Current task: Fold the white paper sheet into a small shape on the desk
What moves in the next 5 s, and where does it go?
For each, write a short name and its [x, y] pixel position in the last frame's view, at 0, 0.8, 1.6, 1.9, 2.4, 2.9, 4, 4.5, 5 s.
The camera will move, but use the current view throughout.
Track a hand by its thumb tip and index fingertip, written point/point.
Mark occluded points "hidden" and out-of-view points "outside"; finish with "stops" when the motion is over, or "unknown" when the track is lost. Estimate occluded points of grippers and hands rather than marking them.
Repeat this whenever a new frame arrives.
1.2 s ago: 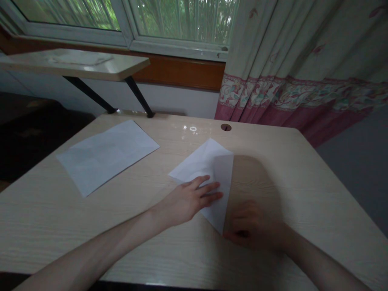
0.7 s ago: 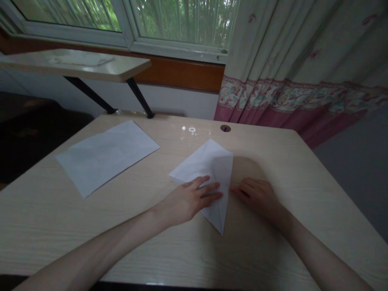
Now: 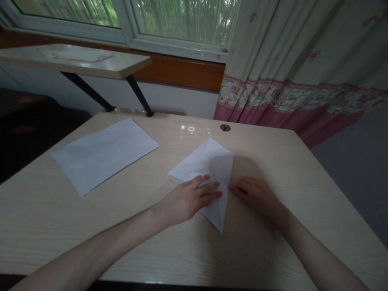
creased square white paper: [209, 178] [209, 177] [208, 177] [210, 176] [209, 172] [213, 172] [212, 175] [211, 165] [209, 166]
left hand: [203, 201]/[221, 195] [204, 201]/[220, 196] [203, 201]/[220, 195] [210, 207]/[216, 197] [209, 211]/[211, 197] [206, 195]/[216, 185] [207, 220]/[217, 211] [200, 187]/[205, 183] [192, 180]/[199, 175]
right hand: [232, 187]/[236, 192] [228, 203]/[233, 210] [226, 229]/[233, 238] [235, 199]/[242, 214] [238, 187]/[232, 179] [232, 187]/[224, 175] [234, 202]/[224, 190] [233, 195]/[225, 186] [233, 188]/[229, 190]

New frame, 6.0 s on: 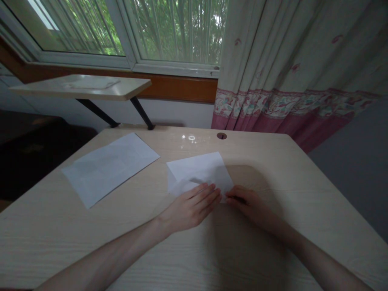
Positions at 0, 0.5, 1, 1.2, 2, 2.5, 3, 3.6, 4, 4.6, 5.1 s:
left hand: [210, 208]/[221, 198] [211, 207]/[220, 200] [211, 208]/[219, 201] [211, 209]/[217, 201] [211, 209]/[213, 199] [212, 208]/[214, 197] [209, 195]/[206, 192] [210, 197]/[206, 185] [211, 194]/[206, 184] [214, 183]/[212, 186] [213, 196]/[216, 178]
right hand: [228, 198]/[226, 201] [233, 201]/[234, 207] [235, 204]/[229, 203] [238, 217]/[224, 210] [238, 217]/[223, 210] [238, 218]/[223, 211] [239, 216]/[221, 206] [236, 215]/[220, 206] [237, 216]/[220, 207] [235, 214]/[220, 207] [232, 214]/[220, 206]

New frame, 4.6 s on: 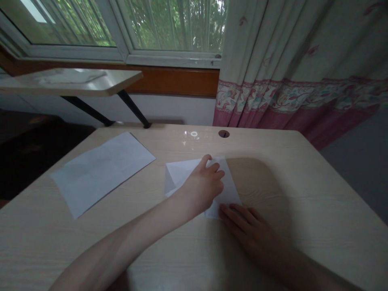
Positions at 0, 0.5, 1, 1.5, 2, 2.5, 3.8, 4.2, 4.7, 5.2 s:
left hand: [215, 189]/[212, 193] [214, 206]/[217, 185] [212, 207]/[211, 182] [212, 208]/[214, 191] [214, 212]/[217, 210] [215, 222]/[219, 212] [216, 218]/[221, 211] [216, 219]/[222, 212] [218, 220]/[223, 212] [220, 217]/[221, 209]
right hand: [239, 226]/[222, 216] [236, 226]/[221, 215] [237, 226]/[221, 216] [247, 218]/[232, 206] [238, 250]/[229, 225] [235, 253]/[227, 226] stops

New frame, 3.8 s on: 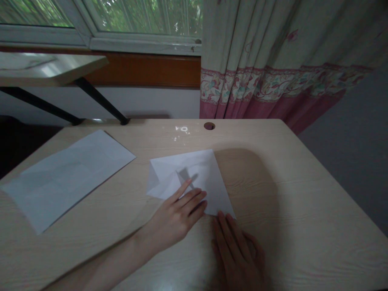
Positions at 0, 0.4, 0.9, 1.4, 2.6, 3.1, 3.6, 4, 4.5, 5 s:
left hand: [202, 213]/[207, 205] [202, 213]/[208, 206] [204, 214]/[209, 205] [205, 212]/[207, 203] [208, 201]/[210, 191] [208, 201]/[210, 191] [209, 202]/[209, 192] [208, 203]/[210, 192] [201, 201]/[208, 193] [195, 201]/[209, 193]
right hand: [221, 242]/[214, 222] [224, 242]/[213, 222] [224, 242]/[214, 222] [224, 242]/[214, 221] [211, 233]/[212, 212] [218, 245]/[216, 219] [238, 252]/[227, 230] [226, 251]/[212, 225] [218, 243]/[208, 219] [206, 236]/[199, 214]

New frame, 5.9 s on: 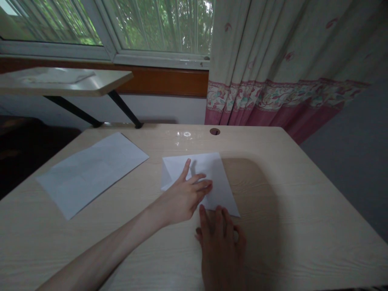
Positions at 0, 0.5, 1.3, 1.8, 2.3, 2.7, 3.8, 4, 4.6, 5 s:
creased square white paper: [200, 181] [200, 180] [200, 181] [199, 180] [199, 180] [199, 181] [199, 181] [199, 181] [208, 181] [212, 177]
left hand: [201, 197]/[214, 192] [202, 199]/[214, 191] [207, 204]/[214, 190] [206, 203]/[214, 189] [206, 203]/[215, 189] [207, 203]/[215, 189] [210, 204]/[215, 190] [210, 205]/[215, 189] [206, 202]/[214, 190] [203, 194]/[206, 164]
right hand: [202, 225]/[203, 207] [207, 225]/[207, 206] [220, 229]/[216, 211] [242, 236]/[233, 218] [252, 241]/[245, 221] [229, 208]/[235, 212] [236, 208]/[237, 209] [240, 210]/[241, 213] [226, 206]/[229, 212] [211, 202]/[218, 205]

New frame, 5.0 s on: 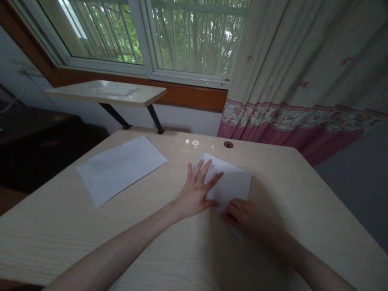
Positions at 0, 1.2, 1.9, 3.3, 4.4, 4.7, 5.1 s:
left hand: [216, 203]/[222, 174] [217, 206]/[212, 163] [217, 206]/[212, 164] [218, 205]/[210, 162] [206, 180]/[204, 193] [214, 192]/[211, 193] [214, 202]/[221, 200]
right hand: [223, 212]/[230, 217] [227, 222]/[227, 226] [232, 222]/[228, 227] [236, 195]/[237, 201] [237, 187]/[227, 179] [238, 187]/[228, 179] [240, 190]/[232, 183]

